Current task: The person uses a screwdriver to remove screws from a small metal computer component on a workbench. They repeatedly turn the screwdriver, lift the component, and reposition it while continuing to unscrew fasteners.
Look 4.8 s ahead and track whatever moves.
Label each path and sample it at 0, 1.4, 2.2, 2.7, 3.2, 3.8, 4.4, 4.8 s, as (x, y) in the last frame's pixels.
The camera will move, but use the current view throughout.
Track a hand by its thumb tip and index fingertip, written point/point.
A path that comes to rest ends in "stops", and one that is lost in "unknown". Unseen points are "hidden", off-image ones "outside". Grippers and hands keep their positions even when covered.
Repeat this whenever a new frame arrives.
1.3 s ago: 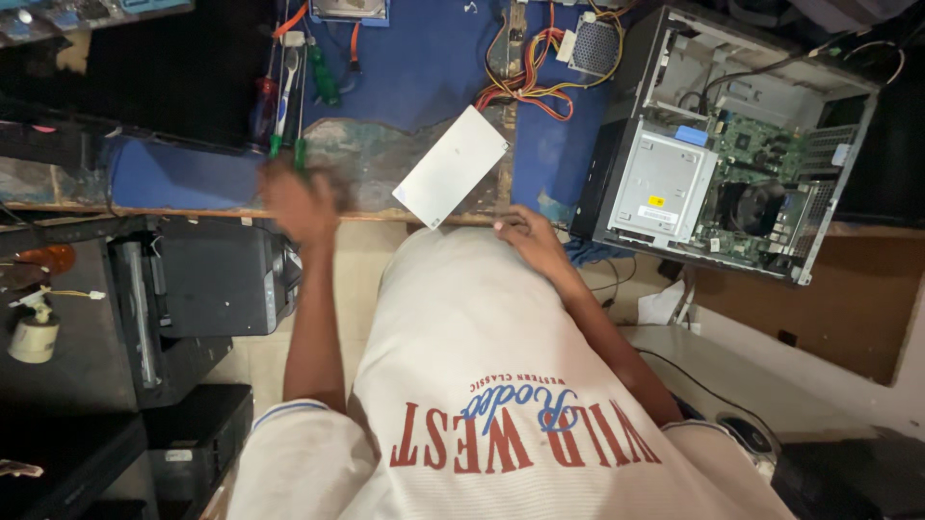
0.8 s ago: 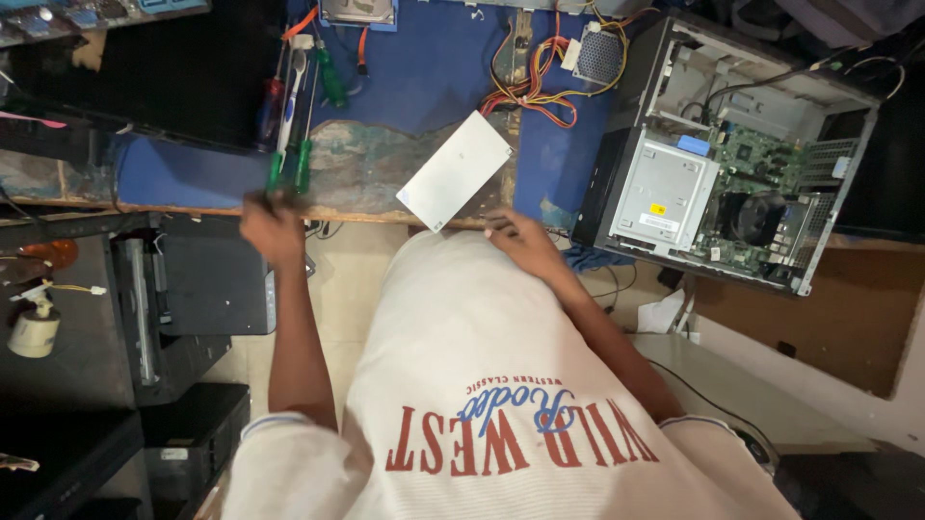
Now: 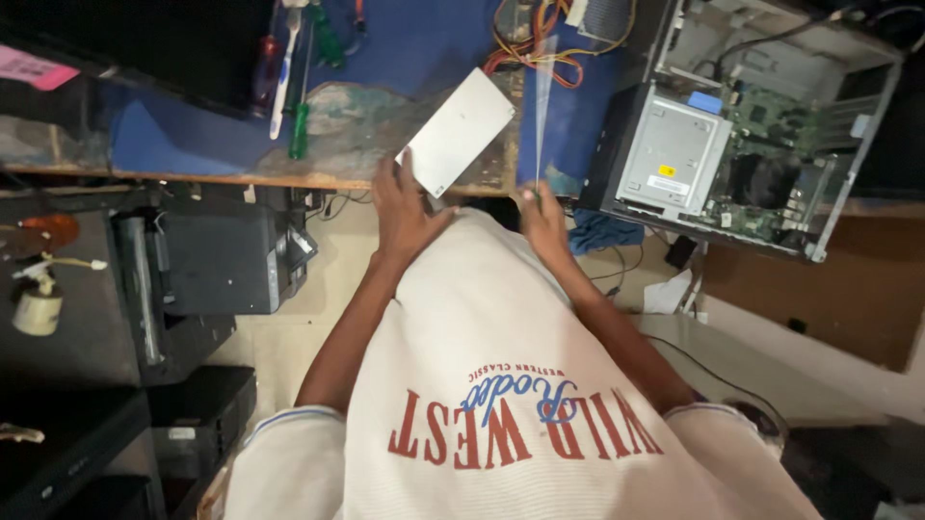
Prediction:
grey metal power supply unit with coloured cables: (455, 133) (450, 118) (434, 102) (445, 107) (439, 108) (434, 106) (466, 123) (464, 118)
long green-handled screwdriver: (539, 144) (504, 181) (489, 174) (501, 147) (478, 136) (489, 158) (527, 165) (522, 186)
left hand: (455, 210)/(409, 151) (430, 168)/(388, 131) (416, 164)/(391, 135) (432, 159)/(409, 123) (425, 160)/(402, 121) (425, 164)/(403, 125) (431, 168)/(393, 129) (429, 163)/(411, 132)
right hand: (525, 191)/(519, 193) (529, 200)/(534, 206) (519, 199)/(505, 179) (546, 160)/(526, 150) (538, 157)/(515, 138) (526, 176)/(498, 149) (574, 201)/(561, 184) (566, 205)/(559, 210)

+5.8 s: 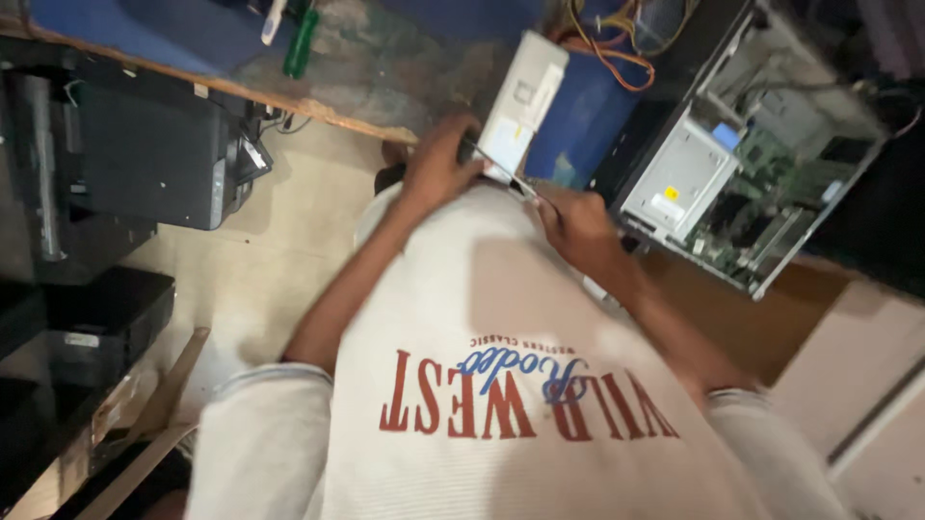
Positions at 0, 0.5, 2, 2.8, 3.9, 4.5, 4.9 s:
grey metal power supply unit with coloured cables: (520, 104) (521, 105) (513, 84) (532, 83) (535, 80) (531, 77) (525, 78)
long green-handled screwdriver: (517, 182) (581, 191) (544, 175) (565, 177) (560, 180) (551, 177) (547, 172)
left hand: (481, 158)/(471, 117) (475, 167)/(442, 147) (493, 106)/(428, 71) (523, 103)/(471, 58) (532, 104)/(468, 46) (527, 97)/(462, 52) (524, 98)/(460, 53)
right hand: (543, 211)/(549, 216) (618, 228)/(617, 216) (573, 218)/(565, 212) (584, 226)/(580, 225) (571, 232)/(562, 239) (563, 226)/(555, 234) (559, 223)/(553, 228)

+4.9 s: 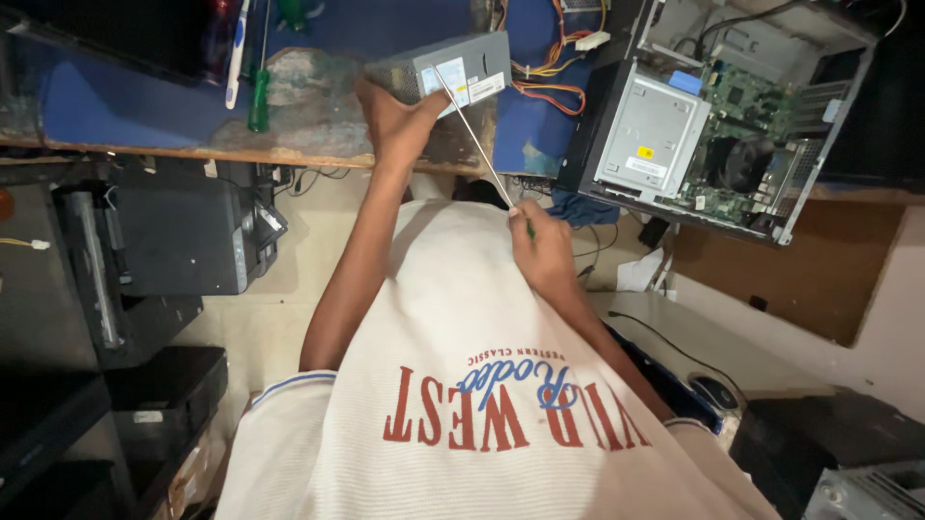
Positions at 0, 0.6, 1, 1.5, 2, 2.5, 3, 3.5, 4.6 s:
grey metal power supply unit with coloured cables: (445, 75) (437, 84) (423, 90) (423, 87) (423, 88) (425, 91) (439, 115) (412, 95) (407, 89)
long green-handled screwdriver: (488, 162) (514, 162) (502, 154) (492, 135) (491, 101) (488, 134) (445, 95) (496, 77) (518, 45)
left hand: (447, 94)/(377, 69) (416, 104)/(369, 95) (403, 123)/(378, 119) (430, 135)/(446, 99) (430, 133)/(448, 101) (431, 136)/(451, 102) (458, 176)/(471, 146) (444, 188)/(446, 147) (409, 156)/(422, 156)
right hand: (514, 212)/(512, 220) (537, 201)/(534, 196) (528, 190)/(524, 166) (529, 173)/(513, 146) (527, 125)/(514, 109) (524, 173)/(502, 140) (489, 139)/(472, 114) (499, 117)/(515, 122) (485, 82)/(503, 83)

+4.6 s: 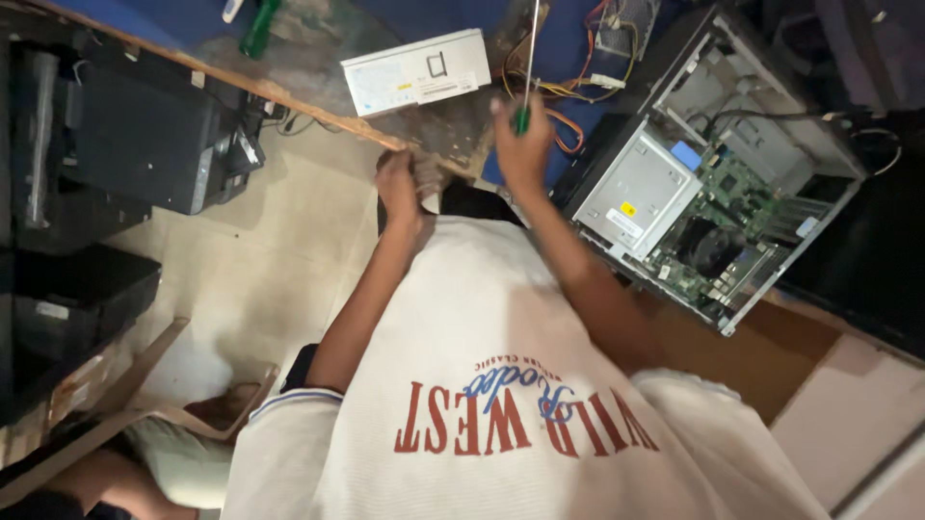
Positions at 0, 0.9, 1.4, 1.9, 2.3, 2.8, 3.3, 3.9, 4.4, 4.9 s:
grey metal power supply unit with coloured cables: (416, 72) (425, 124) (438, 122) (432, 115) (417, 97) (401, 106) (403, 108) (403, 105) (406, 103) (406, 97)
long green-handled screwdriver: (529, 69) (489, 136) (492, 213) (499, 199) (573, 120) (537, 90) (528, 96) (557, 114) (580, 108) (570, 89)
left hand: (398, 137)/(411, 141) (386, 171)/(351, 120) (403, 168)/(408, 107) (401, 158)/(416, 89) (386, 82)/(418, 48) (368, 128)/(394, 105) (376, 128)/(401, 110) (379, 125)/(399, 108) (382, 125)/(400, 105) (380, 119)/(401, 98)
right hand: (488, 93)/(505, 100) (471, 158)/(484, 162) (474, 245)/(477, 249) (482, 241)/(487, 241) (571, 184)/(578, 178) (589, 103)/(579, 83) (579, 105)/(570, 90) (611, 112)/(604, 102) (641, 101)/(629, 95) (645, 87)/(612, 67)

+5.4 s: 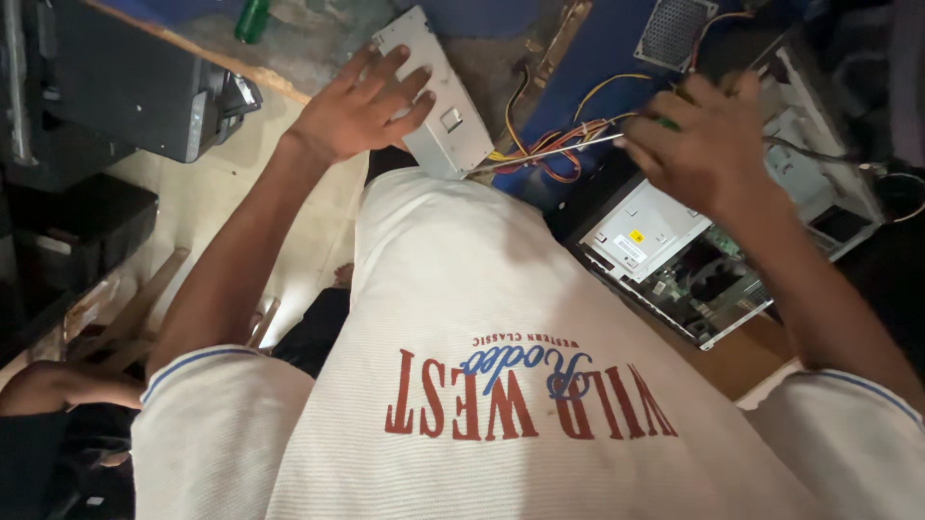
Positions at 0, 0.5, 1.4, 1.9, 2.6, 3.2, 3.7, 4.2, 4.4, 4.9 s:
grey metal power supply unit with coloured cables: (429, 95) (427, 101) (451, 117) (466, 108) (472, 108) (467, 108) (462, 107) (465, 112) (464, 114) (462, 123)
long green-handled screwdriver: (578, 146) (571, 165) (502, 187) (475, 155) (427, 174) (424, 168) (497, 212) (513, 198) (509, 195) (497, 184)
left hand: (409, 113)/(426, 95) (403, 115)/(426, 100) (438, 141)/(435, 100) (440, 94)/(405, 47) (442, 96)/(400, 46) (433, 98)/(394, 55) (428, 95)/(400, 52) (432, 100)/(392, 56) (430, 103)/(399, 59) (429, 106)/(401, 60)
right hand: (629, 141)/(638, 138) (609, 166)/(633, 161) (525, 235)/(526, 219) (502, 211)/(498, 188) (418, 244)/(439, 199) (420, 241)/(435, 200) (500, 265)/(508, 243) (523, 244)/(532, 230) unknown

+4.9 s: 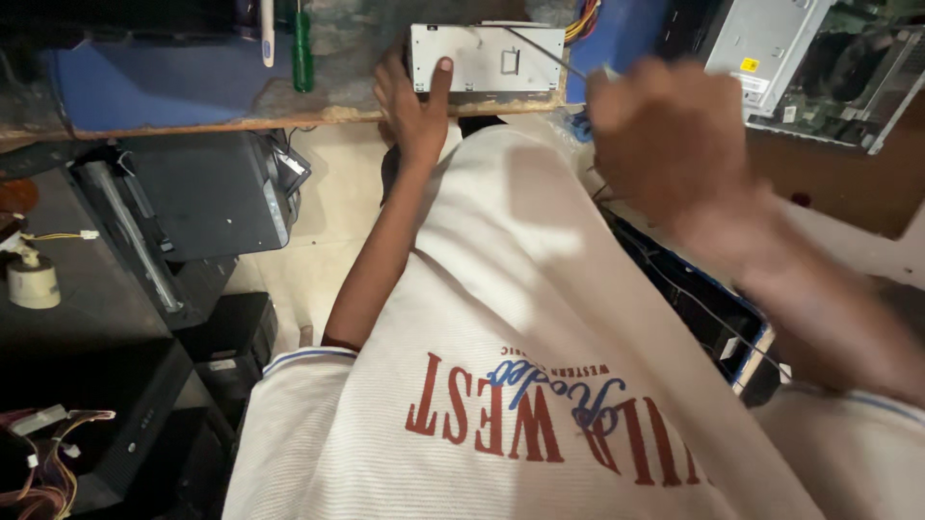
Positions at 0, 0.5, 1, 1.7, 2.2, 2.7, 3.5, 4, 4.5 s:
grey metal power supply unit with coloured cables: (487, 59) (483, 56) (483, 56) (492, 82) (496, 82) (496, 85) (488, 82) (491, 76) (498, 74)
long green-handled screwdriver: (575, 72) (590, 81) (642, 22) (651, 47) (657, 65) (650, 46) (640, 26) (640, 12) (655, 42)
left hand: (449, 60)/(400, 33) (446, 57)/(400, 29) (444, 64)/(400, 39) (448, 79)/(412, 50) (455, 82)/(419, 53) (456, 87)/(421, 56) (445, 91)/(418, 58) (450, 88)/(418, 55) (455, 87)/(423, 53)
right hand: (621, 118)/(610, 93) (639, 133)/(633, 107) (704, 40)/(691, 12) (611, 79)/(610, 61) (713, 73)/(692, 54) (709, 66)/(681, 44) (695, 40)/(657, 21) (674, 31)/(632, 10) (687, 57)/(633, 42)

